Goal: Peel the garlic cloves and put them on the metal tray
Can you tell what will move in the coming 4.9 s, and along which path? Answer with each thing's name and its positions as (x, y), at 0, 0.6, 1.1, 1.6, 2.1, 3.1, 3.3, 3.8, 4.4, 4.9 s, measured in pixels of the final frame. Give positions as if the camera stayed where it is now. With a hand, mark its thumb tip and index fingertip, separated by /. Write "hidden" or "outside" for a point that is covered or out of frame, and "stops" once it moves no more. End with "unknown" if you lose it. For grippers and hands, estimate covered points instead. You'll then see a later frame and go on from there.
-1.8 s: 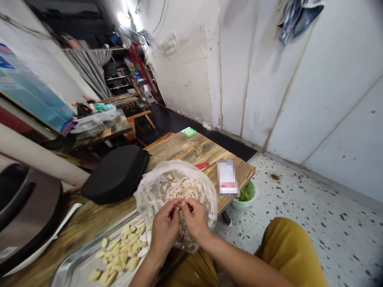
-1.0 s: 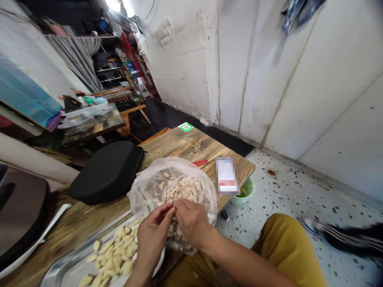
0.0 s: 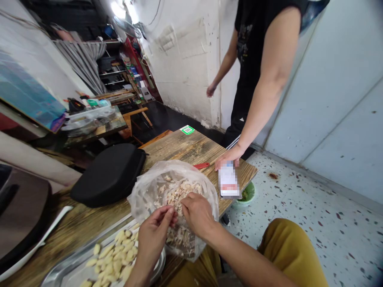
garlic clove: (174, 210) (169, 215) (170, 217) (175, 218) (175, 216) (176, 215) (177, 214) (174, 218) stops
left hand: (174, 209)/(174, 208) (170, 214)/(174, 213) (170, 222)/(174, 216) (173, 222)/(179, 219) (172, 218)/(178, 213) (175, 219)/(178, 223) (175, 217)/(179, 219) (173, 219)/(179, 223) (171, 222)/(175, 225) (171, 220)/(175, 221)

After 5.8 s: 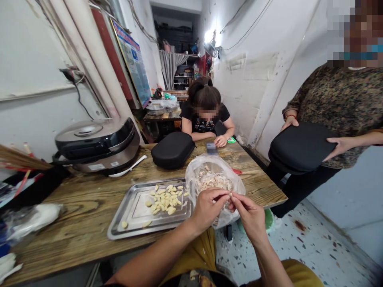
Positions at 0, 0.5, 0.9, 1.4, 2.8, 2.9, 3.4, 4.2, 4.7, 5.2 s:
garlic clove: (231, 195) (228, 197) (228, 196) (246, 212) (249, 230) (250, 225) (252, 223) (245, 221) (248, 225) (250, 231)
left hand: (228, 196)/(232, 195) (226, 196)/(229, 198) (225, 194)/(228, 199) (243, 223)/(247, 216) (251, 228)/(253, 229) (251, 224)/(253, 225) (250, 225)/(251, 220) (250, 223)/(248, 219) (247, 228)/(250, 225) (249, 235)/(254, 233)
right hand: (233, 199)/(230, 193) (232, 202)/(228, 195) (232, 199)/(229, 194) (249, 217)/(245, 212) (254, 233)/(249, 229) (254, 232)/(250, 229) (256, 229)/(253, 226) (255, 235)/(256, 239) (252, 230)/(247, 227) (253, 233)/(252, 240)

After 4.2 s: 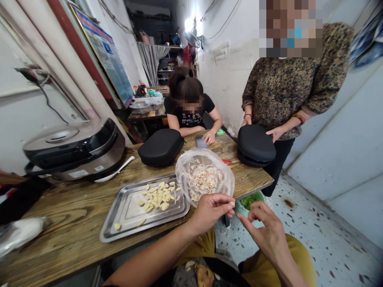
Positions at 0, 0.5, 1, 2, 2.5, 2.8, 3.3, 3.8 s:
garlic clove: (232, 204) (235, 207) (237, 212) (238, 217) (239, 219) (237, 217) (234, 211) (247, 205)
left hand: (236, 205)/(236, 202) (234, 210)/(237, 207) (236, 215)/(240, 213) (236, 217)/(239, 224) (236, 216)/(238, 225) (234, 212)/(236, 220) (233, 211)/(235, 219) (231, 212)/(233, 219)
right hand: (242, 215)/(244, 219) (239, 210)/(234, 209) (240, 213)/(239, 220) (242, 221)/(240, 212) (243, 217)/(238, 214) (241, 214)/(236, 211) (236, 218)/(234, 206) (249, 205)/(244, 204)

